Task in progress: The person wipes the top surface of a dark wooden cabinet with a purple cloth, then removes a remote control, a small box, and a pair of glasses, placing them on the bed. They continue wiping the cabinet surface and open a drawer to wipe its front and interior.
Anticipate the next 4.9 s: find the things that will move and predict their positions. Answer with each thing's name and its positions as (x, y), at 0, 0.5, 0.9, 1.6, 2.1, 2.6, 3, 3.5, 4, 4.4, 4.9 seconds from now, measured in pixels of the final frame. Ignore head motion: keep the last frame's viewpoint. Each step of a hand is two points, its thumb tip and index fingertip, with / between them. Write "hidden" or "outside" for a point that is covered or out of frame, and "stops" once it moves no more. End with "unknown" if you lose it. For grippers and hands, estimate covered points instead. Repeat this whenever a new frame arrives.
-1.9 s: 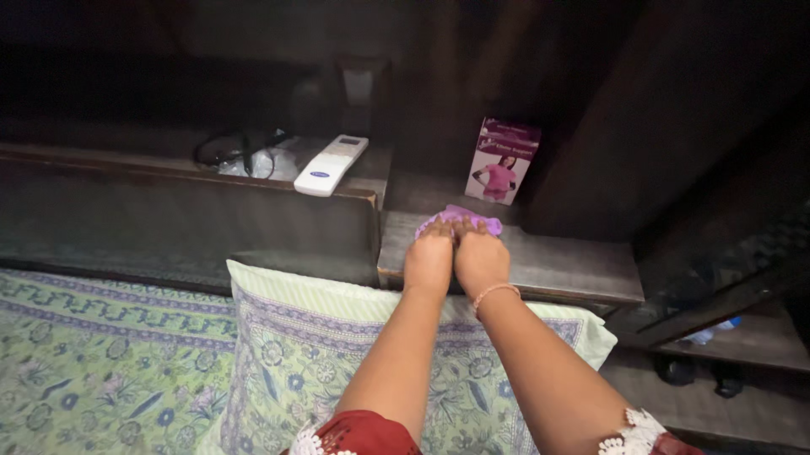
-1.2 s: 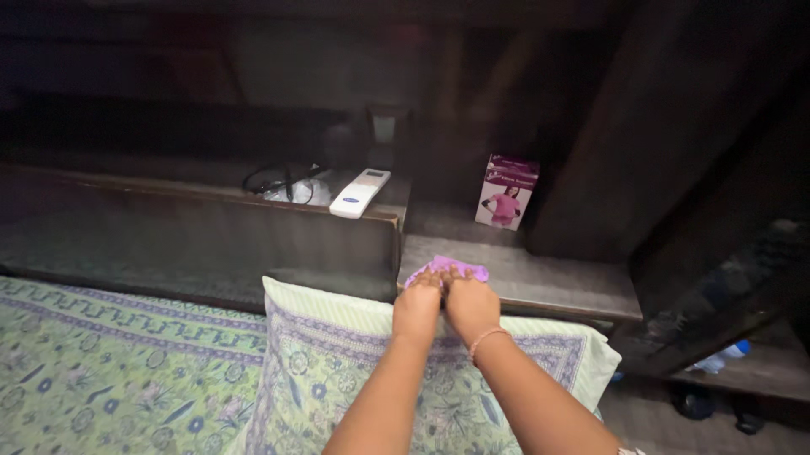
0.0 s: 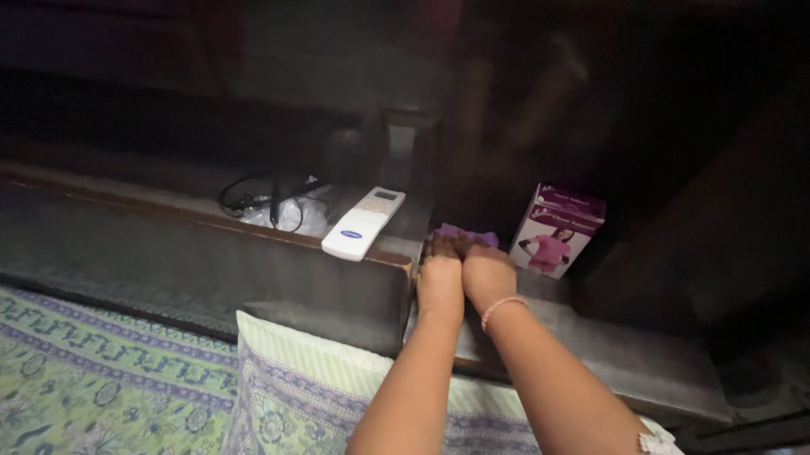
purple cloth: (463, 241) (460, 255) (474, 309) (473, 281) (470, 248) (481, 293) (512, 315) (526, 311) stops
small purple and white box: (558, 231) (558, 231) (558, 231) (558, 231) (558, 231) (558, 231) (558, 231) (558, 231) (561, 211) (569, 217) (439, 296)
left hand: (445, 261)/(443, 236) (446, 282)/(446, 266) (458, 333)/(456, 308) (456, 302)/(459, 277) (452, 271)/(454, 267) (464, 314)/(465, 290) (477, 340)/(486, 305) (527, 280)/(520, 251) (542, 209)/(510, 190) (553, 222)/(525, 185) (426, 308)/(382, 234)
right hand: (463, 255)/(463, 255) (461, 271)/(457, 269) (477, 331)/(467, 311) (479, 302)/(472, 283) (474, 264)/(475, 273) (483, 313)/(477, 297) (504, 341)/(507, 317) (535, 273)/(568, 244) (559, 204)/(593, 212) (573, 206)/(594, 191) (451, 280)/(490, 237)

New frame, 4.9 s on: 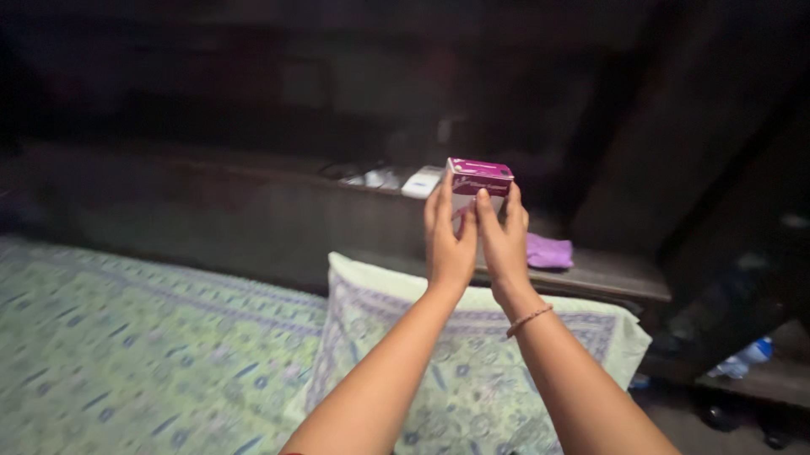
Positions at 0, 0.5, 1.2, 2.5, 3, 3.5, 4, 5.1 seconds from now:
small purple and white box: (480, 193) (262, 320) outside outside outside stops
white remote control: (423, 182) (423, 182) (423, 182) (423, 182) (423, 182) (423, 182) (417, 178) (395, 202)
left hand: (471, 208)/(448, 169) (261, 318)/(226, 287) outside outside (282, 336)/(240, 320) (390, 216)/(362, 190) (425, 196)/(397, 171) (386, 235)/(370, 211)
right hand: (483, 195)/(503, 177) (281, 316)/(303, 267) outside/(213, 430) outside (310, 352)/(329, 327) (421, 215)/(432, 200) (437, 192)/(435, 183) (409, 208)/(407, 191)

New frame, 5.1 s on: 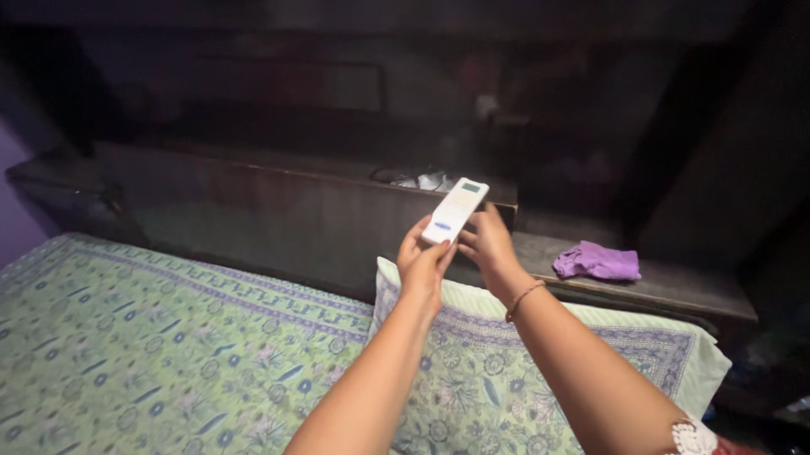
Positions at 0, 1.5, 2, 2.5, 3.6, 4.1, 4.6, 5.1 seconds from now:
white remote control: (456, 211) (251, 436) outside outside hidden hidden hidden hidden
left hand: (447, 244)/(430, 220) (193, 454)/(196, 441) outside outside (318, 254)/(310, 242) (416, 194)/(405, 177) (436, 205)/(411, 179) (427, 209)/(413, 186)
right hand: (472, 218)/(469, 201) (296, 443)/(293, 426) outside outside (384, 270)/(385, 257) (454, 198)/(452, 182) (443, 201)/(442, 182) (461, 183)/(453, 162)

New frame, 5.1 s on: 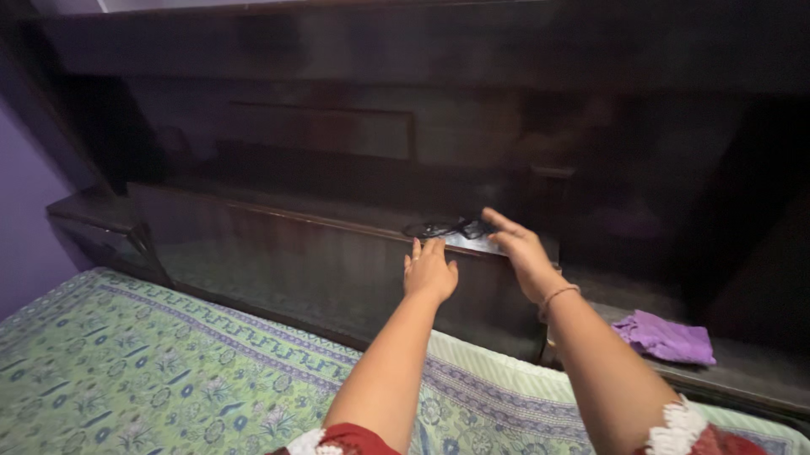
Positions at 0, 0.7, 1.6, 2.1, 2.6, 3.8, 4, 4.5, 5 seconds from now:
black glasses: (449, 229) (484, 226) (454, 237) (340, 281) (251, 389) outside outside outside outside
left hand: (454, 264)/(439, 238) (496, 254)/(472, 213) (436, 238)/(428, 235) (357, 264)/(361, 260) (262, 366)/(281, 373) outside outside (254, 448)/outside (325, 359)/(284, 347)
right hand: (492, 240)/(483, 215) (510, 200)/(501, 186) (504, 192)/(488, 165) (388, 307)/(399, 282) (301, 410)/(315, 391) outside outside outside (376, 366)/(378, 356)

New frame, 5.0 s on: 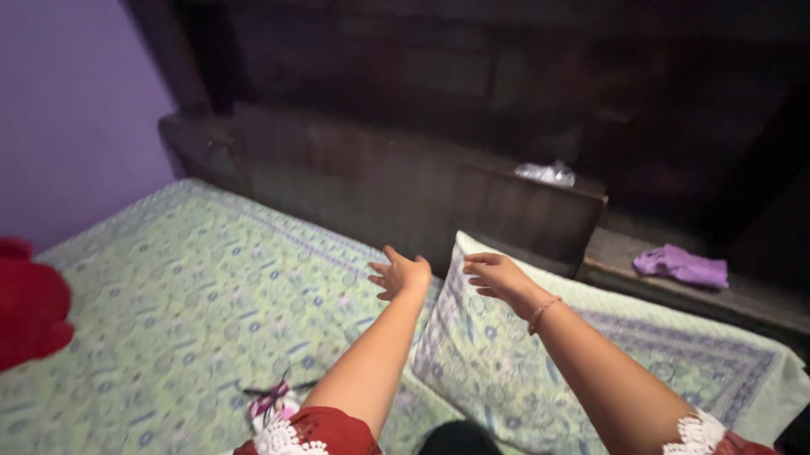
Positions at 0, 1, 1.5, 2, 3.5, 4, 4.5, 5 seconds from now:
small clear plastic bag: (545, 173) (545, 173) (580, 159) (552, 151) (307, 341) (310, 373) stops
left hand: (419, 259)/(384, 247) (570, 212)/(557, 183) (576, 207)/(557, 176) (560, 170)/(502, 150) (287, 337)/(282, 339) (274, 347)/(264, 347) (400, 268)/(392, 261) (578, 265)/(572, 250)
right hand: (470, 264)/(466, 260) (580, 196)/(580, 188) (601, 167)/(596, 156) (602, 141)/(594, 126) (457, 266)/(453, 246) (461, 275)/(456, 256) (507, 277)/(503, 263) (650, 285)/(654, 281)

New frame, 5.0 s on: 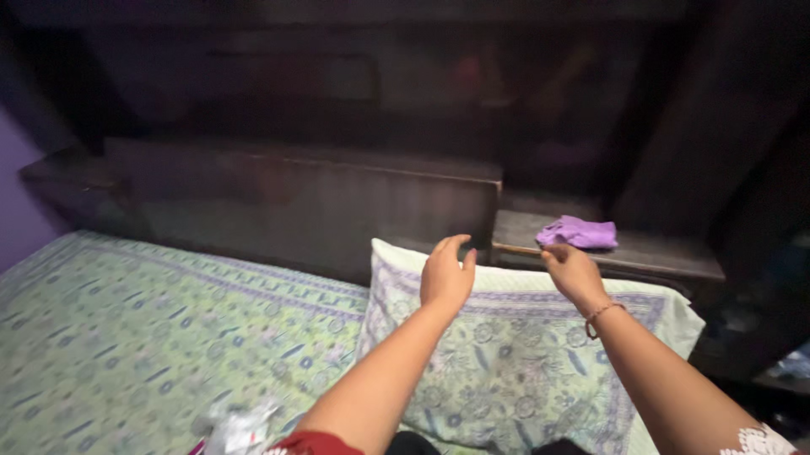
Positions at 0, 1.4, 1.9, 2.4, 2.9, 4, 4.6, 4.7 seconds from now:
purple cloth: (577, 234) (563, 205) (562, 248) (534, 191) (531, 199) (568, 230) (539, 215) (539, 209)
left hand: (473, 251)/(467, 237) (549, 219)/(540, 208) (552, 271)/(539, 247) (532, 211)/(529, 191) (520, 222)/(513, 218) (551, 208)/(543, 193) (543, 238)/(536, 216) (543, 231)/(536, 212)
right hand: (545, 252)/(549, 247) (553, 221)/(549, 203) (565, 267)/(560, 241) (546, 199)/(537, 186) (539, 212)/(531, 209) (594, 212)/(592, 214) (552, 234)/(547, 214) (552, 229)/(546, 211)

